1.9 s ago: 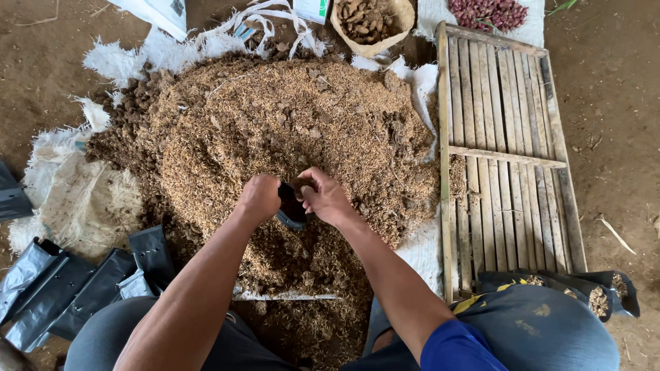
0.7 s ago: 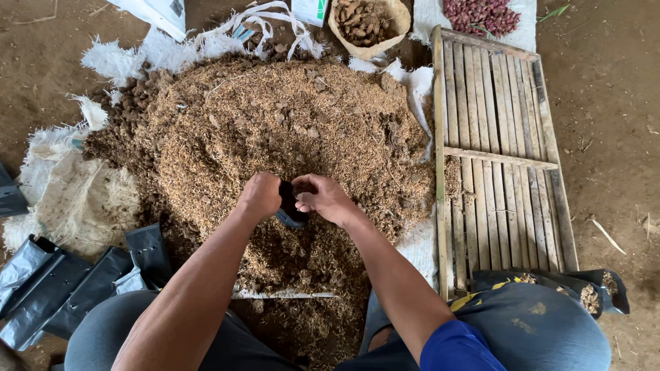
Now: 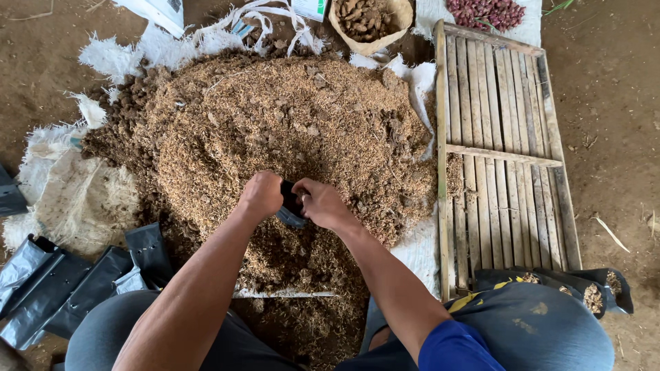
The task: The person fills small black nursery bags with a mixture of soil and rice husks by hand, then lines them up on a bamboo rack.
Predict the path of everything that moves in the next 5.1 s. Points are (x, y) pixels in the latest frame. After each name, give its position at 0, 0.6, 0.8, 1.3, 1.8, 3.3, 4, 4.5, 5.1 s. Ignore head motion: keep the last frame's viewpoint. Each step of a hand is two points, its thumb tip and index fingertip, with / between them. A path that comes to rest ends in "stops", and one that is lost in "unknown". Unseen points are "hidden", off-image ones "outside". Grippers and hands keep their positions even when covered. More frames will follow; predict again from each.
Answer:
left hand: (277, 194)/(280, 198) (282, 197)/(283, 201) (280, 194)/(280, 200) (275, 203)/(280, 189) (281, 202)/(284, 196) (277, 205)/(281, 201) (274, 206)/(279, 196) (273, 207)/(282, 196) (280, 206)/(283, 199)
right hand: (306, 196)/(294, 192) (306, 200)/(288, 197) (307, 204)/(281, 187) (325, 204)/(330, 183) (315, 267)/(316, 248) (295, 182)/(286, 164) (291, 262)/(294, 242) (310, 264)/(305, 253) (333, 188)/(336, 187)

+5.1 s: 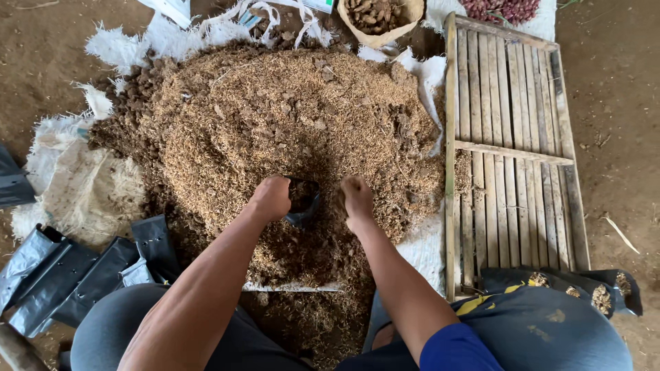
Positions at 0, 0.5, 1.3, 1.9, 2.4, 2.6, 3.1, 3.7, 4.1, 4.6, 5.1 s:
open black nursery bag: (303, 201) (296, 205) (301, 204) (307, 205) (304, 202) (304, 203) (299, 202) (302, 205) (301, 209) (306, 209) (290, 208)
flat empty black nursery bag: hidden hidden hidden hidden hidden hidden (329, 215) (329, 151) (238, 132) (160, 193) (160, 193)
left hand: (285, 201)/(289, 194) (287, 204)/(281, 205) (282, 201)/(267, 189) (290, 199)/(282, 200) (277, 187)/(278, 192) (280, 183)/(281, 190) (276, 184)/(276, 189) (279, 193)/(276, 196) (283, 194)/(278, 198) (283, 198)/(283, 200) (269, 190)/(268, 196)
right hand: (340, 183)/(342, 182) (297, 176)/(288, 178) (322, 191)/(323, 187) (326, 196)/(327, 199) (341, 202)/(340, 203) (335, 225)/(344, 204) (332, 220)/(335, 219) (340, 137)/(342, 143) (270, 130)/(273, 132) (288, 177)/(284, 147) (308, 200)/(300, 180)

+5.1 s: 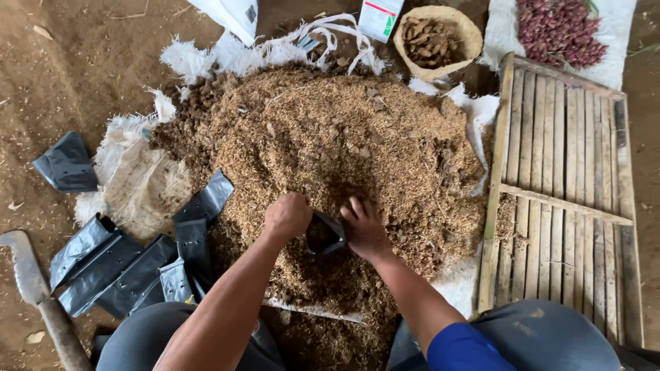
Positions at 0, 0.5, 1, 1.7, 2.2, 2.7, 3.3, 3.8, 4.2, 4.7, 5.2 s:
open black nursery bag: (325, 234) (322, 235) (331, 236) (332, 229) (334, 229) (339, 231) (346, 233) (345, 237) (353, 235) (358, 225) (377, 195)
left hand: (307, 214)/(305, 218) (309, 212)/(306, 214) (318, 211)/(317, 213) (322, 211)/(318, 208) (320, 207)/(317, 208) (318, 211)/(317, 218) (344, 225)/(324, 210) (347, 223)/(335, 220) (329, 240)/(333, 235) (341, 221)/(341, 218) (317, 187)/(359, 185)
right hand: (344, 228)/(339, 208) (349, 274)/(347, 256) (356, 235)/(363, 226) (337, 196)/(349, 186) (350, 217)/(342, 194) (366, 222)/(362, 231) (352, 223)/(363, 226) (354, 227)/(360, 227) (370, 222)/(370, 224) (378, 217)/(375, 216) (414, 176)/(410, 173)

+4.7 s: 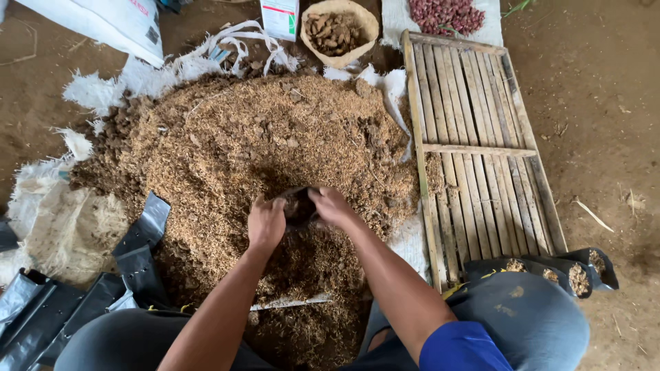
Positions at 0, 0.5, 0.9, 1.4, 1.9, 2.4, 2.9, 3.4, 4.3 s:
open black nursery bag: (297, 208) (296, 170) (280, 180) (282, 182) (295, 182) (289, 192) (305, 204) (288, 191) (313, 205)
left hand: (281, 209)/(282, 207) (238, 176)/(283, 168) (249, 181)/(283, 183) (256, 190)/(284, 186) (261, 176)/(293, 181) (261, 183)/(282, 178) (277, 178)/(306, 177) (263, 184)/(285, 180) (286, 174)/(308, 186)
right hand: (311, 194)/(310, 197) (318, 142)/(320, 143) (307, 157)/(301, 151) (306, 160)/(303, 158) (312, 166)/(306, 139) (312, 182)/(301, 178) (296, 200)/(300, 193) (299, 187)/(302, 174) (309, 200)/(295, 171)

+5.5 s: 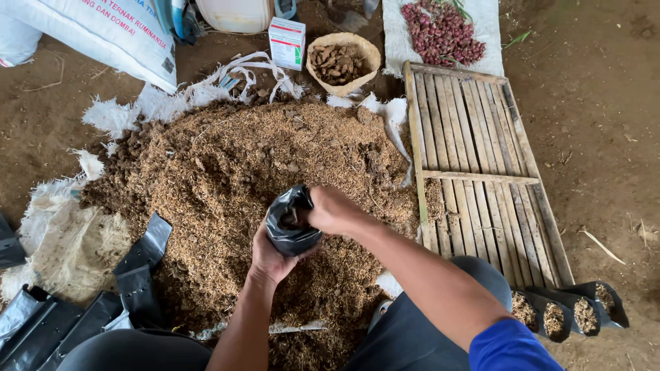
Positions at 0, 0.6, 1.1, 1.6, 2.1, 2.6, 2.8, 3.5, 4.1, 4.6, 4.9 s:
open black nursery bag: (293, 222) (299, 231) (305, 229) (301, 237) (289, 262) (287, 248) (289, 253) (291, 252) (282, 255) (292, 253) (297, 254)
left hand: (271, 212)/(291, 214) (289, 212)/(314, 226) (292, 219)/(305, 230) (296, 220)/(311, 233) (272, 241)/(290, 253) (269, 254)/(270, 249) (268, 254)/(271, 250) (270, 255)/(271, 246) (261, 255)/(257, 253) (267, 249)/(266, 244) (272, 252)/(285, 256)
right hand: (321, 222)/(313, 217) (304, 219)/(300, 215) (292, 223)/(294, 212) (317, 223)/(302, 221) (297, 242)/(291, 247) (299, 232)/(296, 228) (314, 238)/(321, 239) (344, 289)/(326, 265) (315, 267)/(330, 243) (319, 291)/(317, 274) (321, 266)/(324, 261)

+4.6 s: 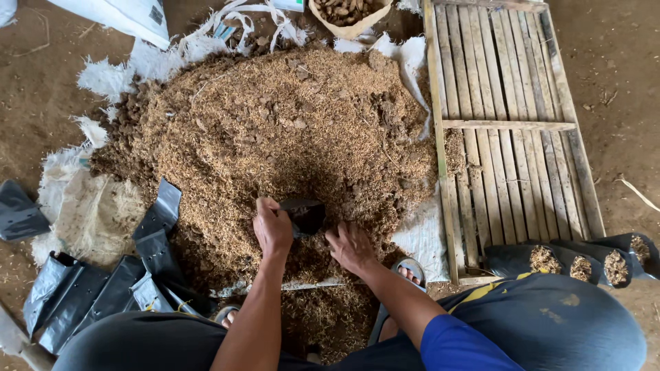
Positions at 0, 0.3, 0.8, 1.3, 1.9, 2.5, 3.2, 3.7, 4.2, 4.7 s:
left hand: (277, 213)/(276, 208) (283, 216)/(296, 220) (292, 209)/(296, 197) (292, 204)/(297, 192) (286, 205)/(292, 188) (281, 209)/(284, 189) (282, 214)/(289, 195) (282, 215)/(287, 198) (280, 211)/(285, 190) (279, 216)/(278, 193)
right hand: (333, 252)/(330, 235) (333, 228)/(337, 222) (321, 167)/(324, 161) (298, 174)/(300, 165) (330, 170)/(329, 157) (324, 263)/(312, 244) (343, 205)/(352, 196) (289, 181)/(290, 174) (305, 191)/(293, 171) (321, 207)/(322, 217)

